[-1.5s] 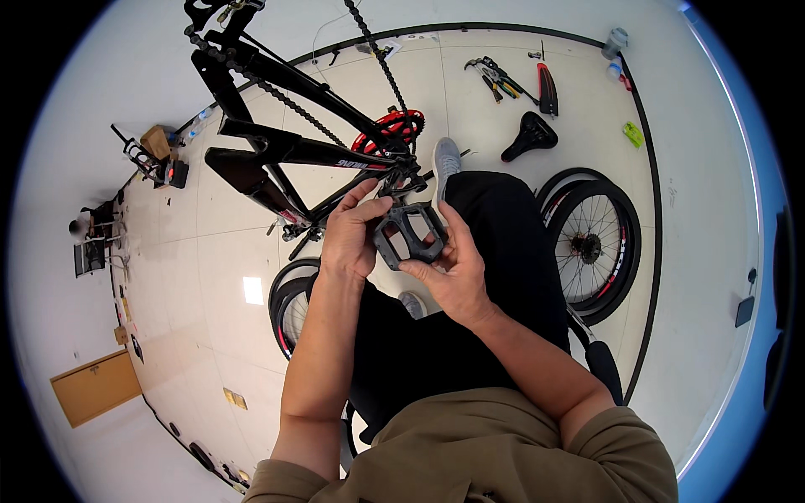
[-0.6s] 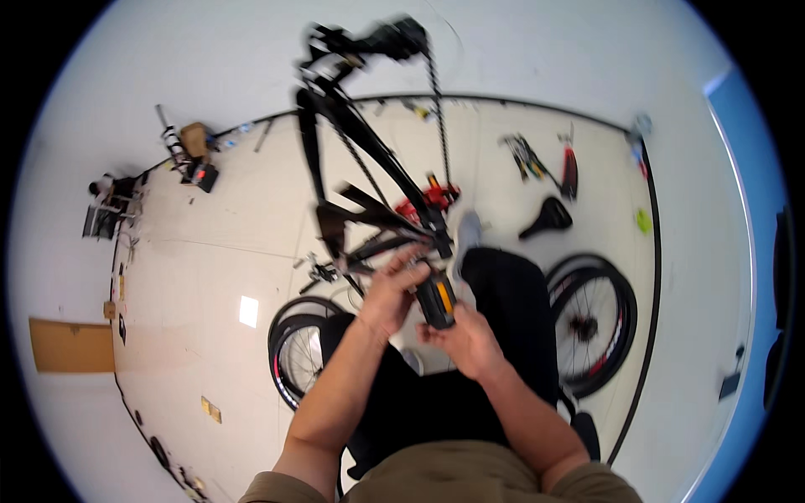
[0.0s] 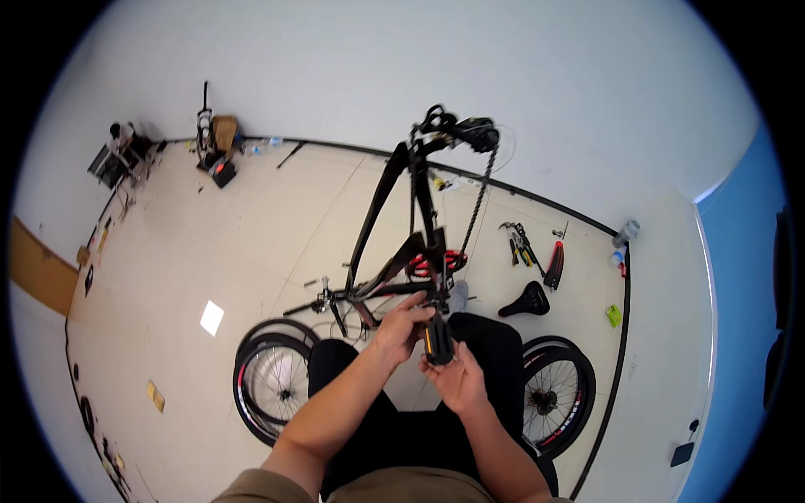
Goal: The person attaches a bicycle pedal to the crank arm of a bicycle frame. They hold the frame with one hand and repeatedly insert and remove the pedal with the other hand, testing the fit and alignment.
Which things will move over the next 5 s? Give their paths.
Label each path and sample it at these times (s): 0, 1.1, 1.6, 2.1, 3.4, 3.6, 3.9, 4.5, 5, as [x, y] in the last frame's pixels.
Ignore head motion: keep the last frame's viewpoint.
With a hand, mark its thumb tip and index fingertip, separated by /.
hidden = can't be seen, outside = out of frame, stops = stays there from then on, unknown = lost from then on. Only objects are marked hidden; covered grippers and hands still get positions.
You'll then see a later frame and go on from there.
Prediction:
black bicycle frame with red chainring: [409, 251] [412, 261] [409, 238] [404, 239] [391, 242] stops
left hand: [432, 310]/[425, 293] [446, 303]/[440, 287] [422, 307]/[427, 293] stops
right hand: [464, 343]/[440, 337] [453, 343]/[453, 328] [450, 348]/[430, 350] [440, 352]/[432, 346] [460, 346]/[429, 340] [456, 348]/[429, 341] [443, 355]/[425, 340] [440, 355]/[423, 338] [452, 343]/[427, 338]

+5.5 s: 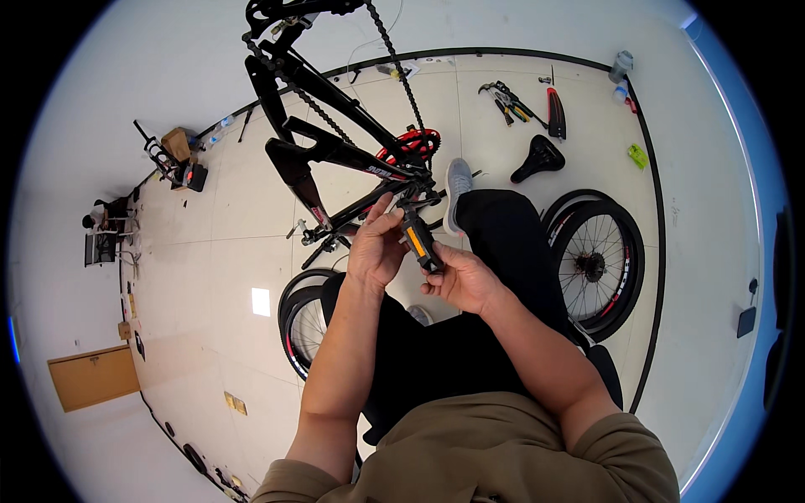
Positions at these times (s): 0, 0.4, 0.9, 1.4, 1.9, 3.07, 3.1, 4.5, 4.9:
black bicycle frame with red chainring: [342, 152] [338, 157] [332, 162] [328, 161] [331, 160] [325, 172] stops
left hand: [399, 210]/[393, 193] [396, 211]/[403, 217] [402, 211]/[405, 214] [400, 210]/[415, 209] [396, 212]/[414, 211] [410, 208]/[408, 212] [410, 208]/[408, 212] [397, 209]/[413, 212] [402, 214]/[406, 220]
right hand: [442, 241]/[429, 253] [432, 245]/[432, 248] [428, 249]/[434, 239] [457, 226]/[425, 241] [450, 231]/[425, 241] [410, 270]/[443, 220] [410, 270]/[444, 219] [433, 239]/[414, 250] [428, 243]/[412, 251]

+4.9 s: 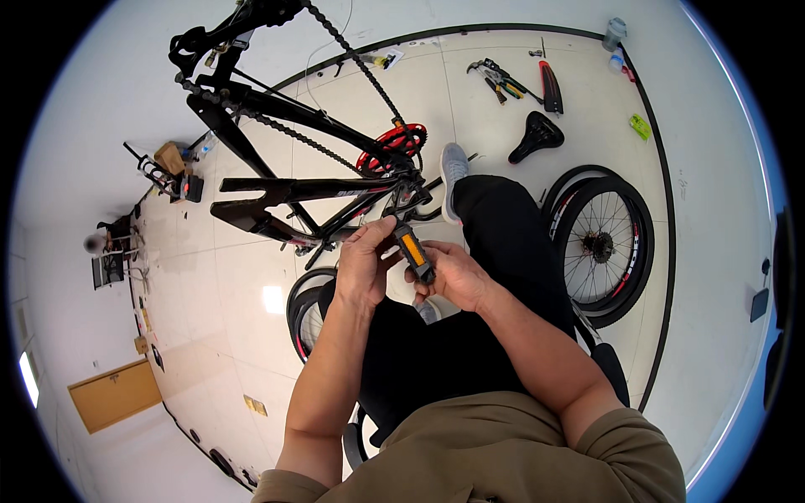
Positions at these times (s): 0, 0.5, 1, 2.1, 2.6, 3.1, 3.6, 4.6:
left hand: [388, 220]/[394, 225] [391, 218]/[401, 219] [390, 218]/[406, 218] stops
right hand: [420, 247]/[404, 256] [422, 245]/[404, 263] [424, 242]/[409, 260] [428, 236]/[411, 256] [427, 240]/[409, 258] [429, 238]/[409, 255] [434, 232]/[411, 256] [427, 239]/[404, 248]

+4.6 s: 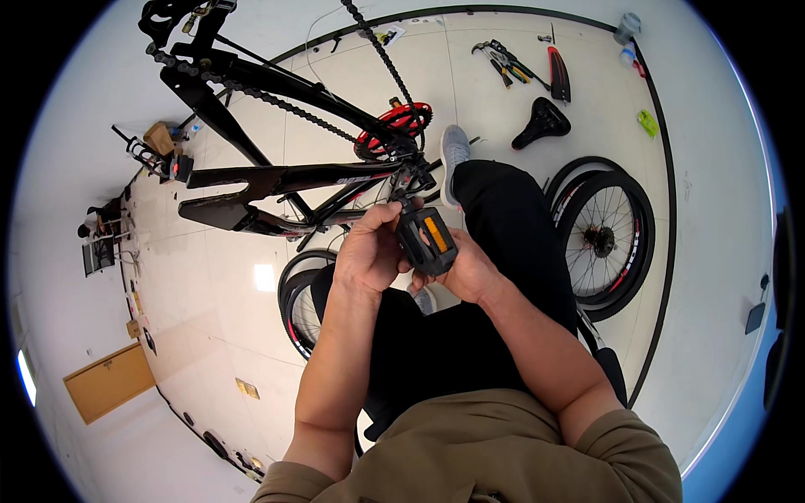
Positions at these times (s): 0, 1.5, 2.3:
left hand: [394, 202]/[413, 205] [396, 200]/[410, 202] [276, 131]/[275, 119]

